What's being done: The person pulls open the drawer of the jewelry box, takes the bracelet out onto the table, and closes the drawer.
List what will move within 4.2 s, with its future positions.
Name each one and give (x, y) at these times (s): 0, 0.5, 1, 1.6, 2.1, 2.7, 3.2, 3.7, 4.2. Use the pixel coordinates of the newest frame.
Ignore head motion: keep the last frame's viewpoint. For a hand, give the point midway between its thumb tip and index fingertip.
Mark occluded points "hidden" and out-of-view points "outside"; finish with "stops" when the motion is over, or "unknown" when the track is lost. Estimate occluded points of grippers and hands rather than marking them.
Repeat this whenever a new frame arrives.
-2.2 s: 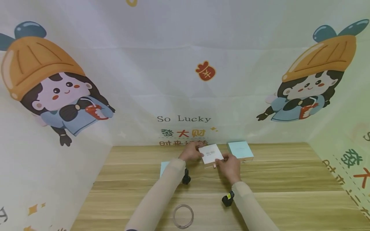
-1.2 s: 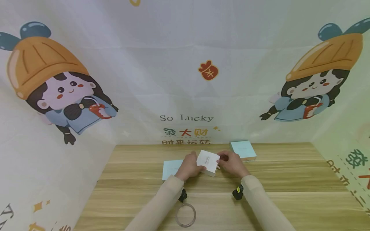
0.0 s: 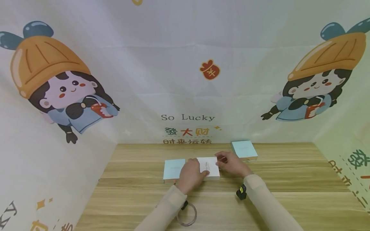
left hand: (198, 166) (203, 161) (207, 163) stops
right hand: (209, 156) (212, 157) (213, 163) (213, 165) (213, 165) (214, 165) (217, 165) (220, 165) (222, 165)

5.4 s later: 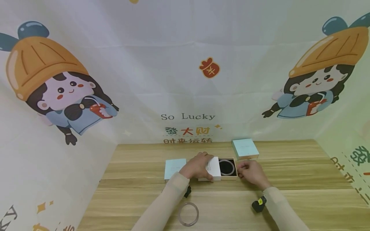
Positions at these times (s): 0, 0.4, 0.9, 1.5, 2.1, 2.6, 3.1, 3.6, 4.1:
right hand: (230, 166) (231, 166) (233, 166) (232, 164) (227, 161) (218, 162) (217, 163) stops

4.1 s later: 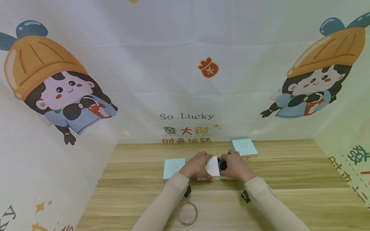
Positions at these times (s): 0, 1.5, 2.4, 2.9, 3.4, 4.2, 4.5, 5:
translucent bangle bracelet: (225, 165) (220, 193) (214, 209) stops
right hand: (214, 163) (210, 186) (203, 205) (202, 206) (203, 201) (213, 174) (216, 164) (226, 153)

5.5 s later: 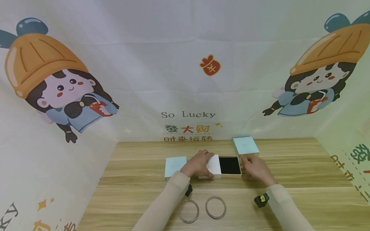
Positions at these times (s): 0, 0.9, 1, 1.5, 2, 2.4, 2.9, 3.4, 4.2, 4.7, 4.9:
right hand: (233, 156) (233, 163) (233, 163) (231, 163) (228, 163) (226, 162) (225, 162) (222, 163) (214, 163) stops

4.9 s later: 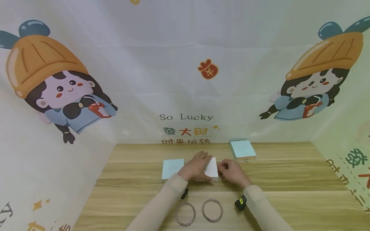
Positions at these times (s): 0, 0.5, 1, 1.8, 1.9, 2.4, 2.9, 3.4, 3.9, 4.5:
left hand: (206, 164) (201, 158) (197, 165) (197, 167) (197, 166) (195, 162) (193, 159) (191, 158) (191, 158) (202, 150)
right hand: (212, 163) (213, 157) (208, 158) (207, 160) (208, 161) (212, 163) (210, 169) (208, 170) (209, 169) (222, 154)

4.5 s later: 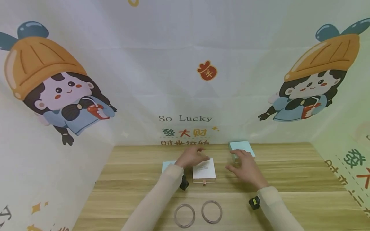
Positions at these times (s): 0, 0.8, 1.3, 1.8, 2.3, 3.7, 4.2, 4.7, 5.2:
light blue jewelry box: (242, 150) (242, 151) (242, 151) (242, 151) (240, 152) (236, 165) stops
left hand: (202, 151) (219, 143) (225, 144) (226, 145) (224, 148) (222, 162) (222, 164) (226, 161) (232, 163)
right hand: (221, 155) (238, 149) (241, 151) (240, 151) (241, 152) (235, 155) (234, 157) (239, 153) (239, 161)

